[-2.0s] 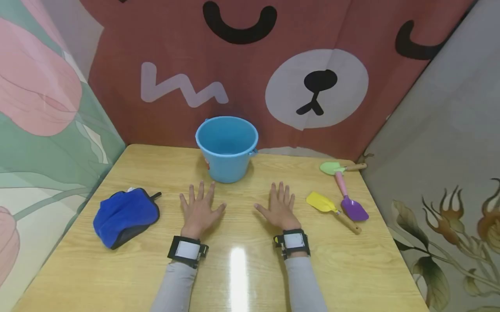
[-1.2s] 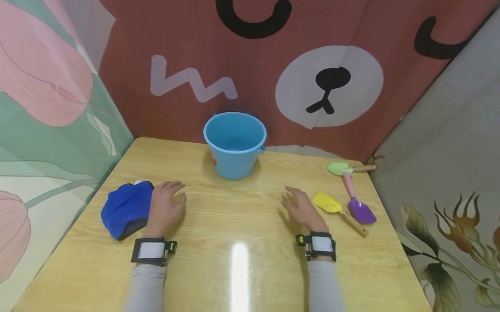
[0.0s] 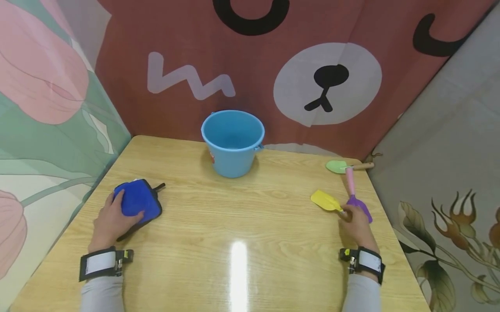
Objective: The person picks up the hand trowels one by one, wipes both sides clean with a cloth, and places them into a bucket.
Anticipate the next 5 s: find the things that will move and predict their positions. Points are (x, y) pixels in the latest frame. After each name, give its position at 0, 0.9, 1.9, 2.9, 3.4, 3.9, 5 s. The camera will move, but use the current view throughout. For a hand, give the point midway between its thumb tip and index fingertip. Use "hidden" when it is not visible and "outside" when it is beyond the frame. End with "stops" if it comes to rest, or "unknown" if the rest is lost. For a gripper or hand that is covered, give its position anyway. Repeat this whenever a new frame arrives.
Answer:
blue and grey cloth: (137, 203) (142, 202) (202, 187) (240, 173) (260, 176) (259, 180) (244, 176)
yellow trowel with wooden handle: (336, 207) (334, 202) (282, 187) (267, 188) hidden hidden (264, 186)
left hand: (134, 202) (141, 197) (203, 183) (240, 171) (261, 179) (262, 180) (245, 174)
right hand: (344, 214) (344, 207) (287, 193) (272, 192) (270, 187) stops

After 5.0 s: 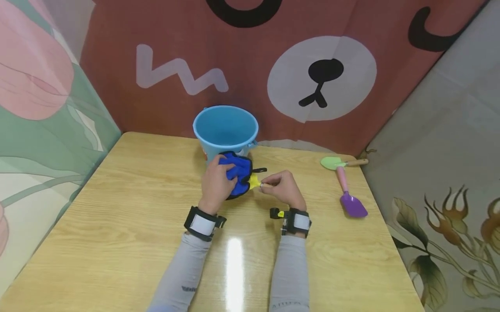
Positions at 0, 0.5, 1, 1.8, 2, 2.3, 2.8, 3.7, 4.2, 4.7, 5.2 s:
blue and grey cloth: (237, 173) (236, 172) (244, 173) (245, 174) (245, 173) (245, 172) (241, 172) (232, 169) (220, 167) (228, 171) (246, 176)
left hand: (238, 171) (238, 169) (246, 171) (249, 174) (249, 174) (248, 173) (244, 172) (234, 169) (223, 167) (230, 168) (250, 174)

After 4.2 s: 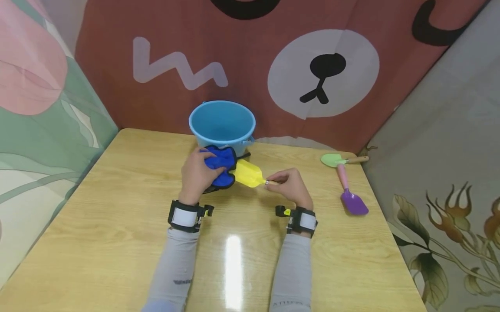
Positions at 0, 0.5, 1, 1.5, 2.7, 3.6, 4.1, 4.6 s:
blue and grey cloth: (220, 165) (229, 169) (247, 173) (247, 169) (238, 168) (236, 167) (232, 166) (222, 168)
left hand: (222, 165) (231, 165) (250, 172) (251, 173) (239, 170) (237, 170) (232, 168) (225, 170)

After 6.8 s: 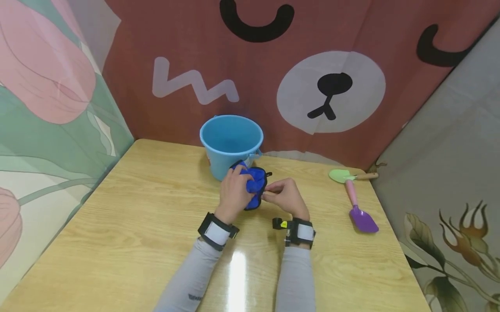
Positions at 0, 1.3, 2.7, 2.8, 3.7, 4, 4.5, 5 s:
blue and grey cloth: (255, 183) (244, 176) (257, 183) (257, 182) (255, 183) (254, 183) (250, 180) (249, 179)
left hand: (257, 187) (246, 179) (259, 186) (259, 187) (256, 189) (254, 188) (250, 185) (248, 183)

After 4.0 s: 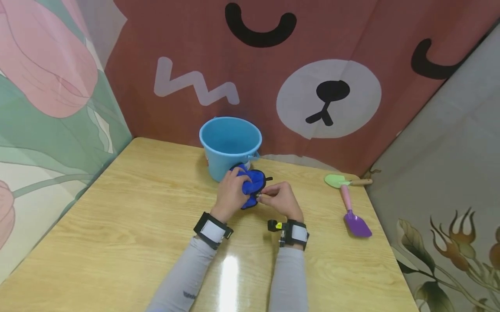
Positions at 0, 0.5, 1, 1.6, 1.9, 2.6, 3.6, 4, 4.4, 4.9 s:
blue and grey cloth: (252, 184) (249, 181) (247, 180) (244, 180) (247, 182) (257, 182) (252, 179) (246, 176) (240, 174) (232, 180)
yellow trowel with wooden handle: (258, 196) (257, 195) (260, 194) (262, 195) (260, 196) hidden (262, 192) (264, 192) (267, 191) (278, 183)
left hand: (252, 189) (248, 186) (246, 184) (244, 184) (248, 184) (260, 188) (253, 184) (247, 181) (242, 177) (234, 172)
right hand: (261, 197) (263, 196) (266, 196) (268, 198) (266, 198) (265, 195) (267, 194) (269, 195) (274, 195) (287, 190)

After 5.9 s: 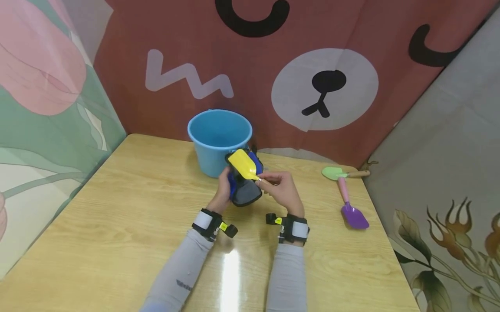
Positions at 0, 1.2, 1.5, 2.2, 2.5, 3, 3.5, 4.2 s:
blue and grey cloth: (245, 182) (243, 181) (241, 180) (237, 173) (238, 174) (243, 177) (249, 183) (242, 182)
yellow trowel with wooden handle: (252, 173) (252, 178) (255, 181) (271, 185) (273, 177) (263, 171) (256, 173) (253, 177)
right hand: (259, 180) (260, 186) (264, 188) (278, 189) (279, 182) (271, 176) (264, 178) (260, 183)

